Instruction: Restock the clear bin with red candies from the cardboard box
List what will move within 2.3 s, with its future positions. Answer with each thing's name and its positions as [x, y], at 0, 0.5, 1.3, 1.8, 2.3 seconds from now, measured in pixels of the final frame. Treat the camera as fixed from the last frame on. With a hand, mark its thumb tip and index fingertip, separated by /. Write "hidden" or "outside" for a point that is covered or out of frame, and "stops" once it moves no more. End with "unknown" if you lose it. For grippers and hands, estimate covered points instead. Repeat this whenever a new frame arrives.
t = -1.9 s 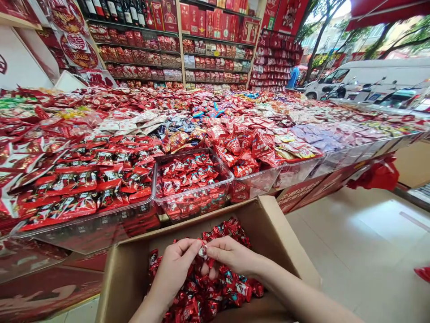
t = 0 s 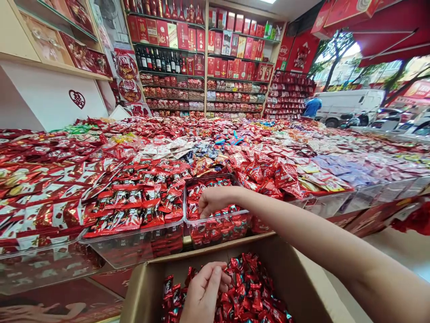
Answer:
left hand: [221, 266]/[229, 267] [224, 269]/[230, 268] [233, 277]/[238, 270] [238, 284]/[243, 278] [216, 212]/[217, 213]
right hand: [203, 219]/[201, 218] [201, 219]/[201, 221] [203, 215]/[201, 219] [207, 214]/[207, 217] [219, 207]/[216, 207]

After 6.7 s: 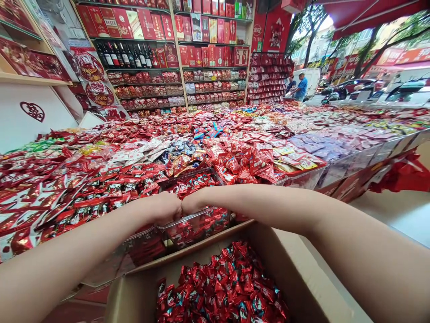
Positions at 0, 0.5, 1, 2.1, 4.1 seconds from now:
left hand: [175, 228]/[176, 231] [171, 224]/[174, 232] [175, 226]/[172, 228] [183, 221]/[186, 225] unknown

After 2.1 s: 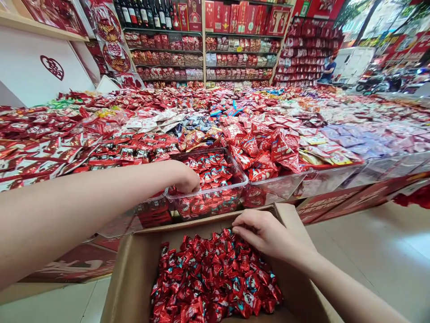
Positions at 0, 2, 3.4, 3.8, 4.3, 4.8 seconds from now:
red and white wrapped candy: hidden hidden [193, 322] [178, 307] [153, 244] [179, 168]
right hand: [237, 230]/[235, 232] [229, 255]/[227, 259] [217, 263]/[219, 275] [217, 219]/[209, 217] [175, 193]/[173, 187] [183, 190]/[180, 177]

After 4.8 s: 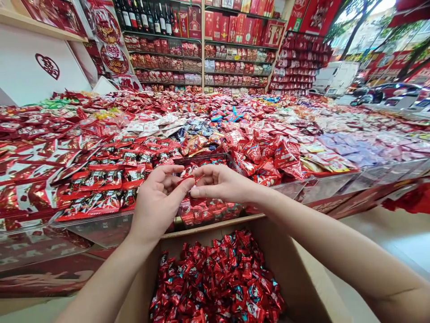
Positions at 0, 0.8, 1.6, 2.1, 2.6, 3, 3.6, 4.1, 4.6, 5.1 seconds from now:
red candy with blue patch: hidden hidden hidden hidden hidden hidden [188, 264] [210, 254] [224, 275] hidden
left hand: [192, 179]/[185, 167] [181, 184]/[186, 173] [184, 185]/[191, 181] [185, 187]/[193, 182] [184, 187]/[192, 182] [185, 189]/[192, 183] [183, 200]/[190, 193] [210, 255]/[211, 249] [186, 271]/[192, 270] [180, 267]/[178, 267]
right hand: [193, 197]/[189, 183] [193, 202]/[188, 203] [192, 203]/[186, 207] [185, 213]/[186, 213] [187, 210]/[187, 208] [225, 257]/[220, 265] [185, 278]/[184, 268] [226, 272]/[215, 255] [225, 280]/[224, 272] [229, 296]/[226, 288]

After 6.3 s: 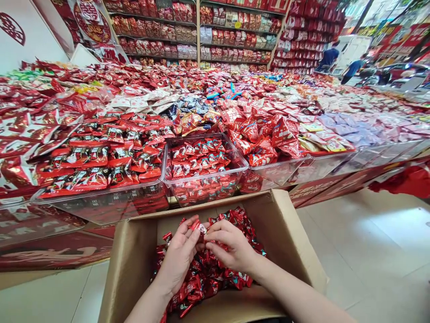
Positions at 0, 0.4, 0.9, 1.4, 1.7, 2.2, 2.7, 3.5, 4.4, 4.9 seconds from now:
red and white wrapped candy: [200, 230] [205, 238] [195, 165] [189, 170] hidden hidden hidden hidden hidden hidden
left hand: [201, 229]/[199, 218] [209, 239]/[206, 217] [209, 245]/[212, 236] [214, 251]/[215, 241] [216, 254]/[217, 243] [218, 258]/[220, 249] [218, 262]/[223, 252] [217, 264]/[224, 255] [217, 265]/[223, 256] [217, 268]/[223, 259]
right hand: [213, 243]/[204, 237] [210, 238]/[208, 241] [197, 160]/[195, 159] [198, 181]/[192, 185] [196, 183]/[192, 185] [191, 190]/[193, 185] [193, 189]/[194, 183] stops

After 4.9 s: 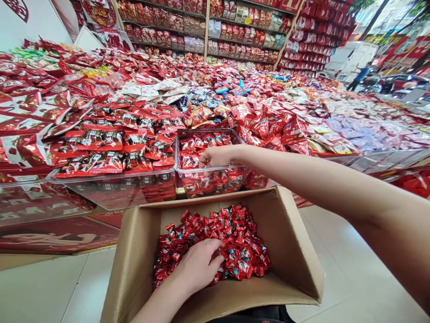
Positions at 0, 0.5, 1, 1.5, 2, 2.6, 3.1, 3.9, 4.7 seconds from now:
left hand: [222, 257]/[227, 249] [221, 257]/[226, 252] [221, 259]/[227, 255] [221, 261]/[227, 257] [217, 244]/[226, 240] [200, 167]/[200, 170] [210, 166]/[199, 169] [193, 172]/[201, 175] [194, 172]/[201, 177]
right hand: [204, 180]/[204, 176] [201, 181]/[203, 175] [197, 182]/[200, 176] [201, 184]/[202, 179] [195, 182]/[199, 181] [204, 179]/[202, 179] [202, 180]/[200, 179] [210, 186]/[215, 184] [210, 189]/[218, 186]

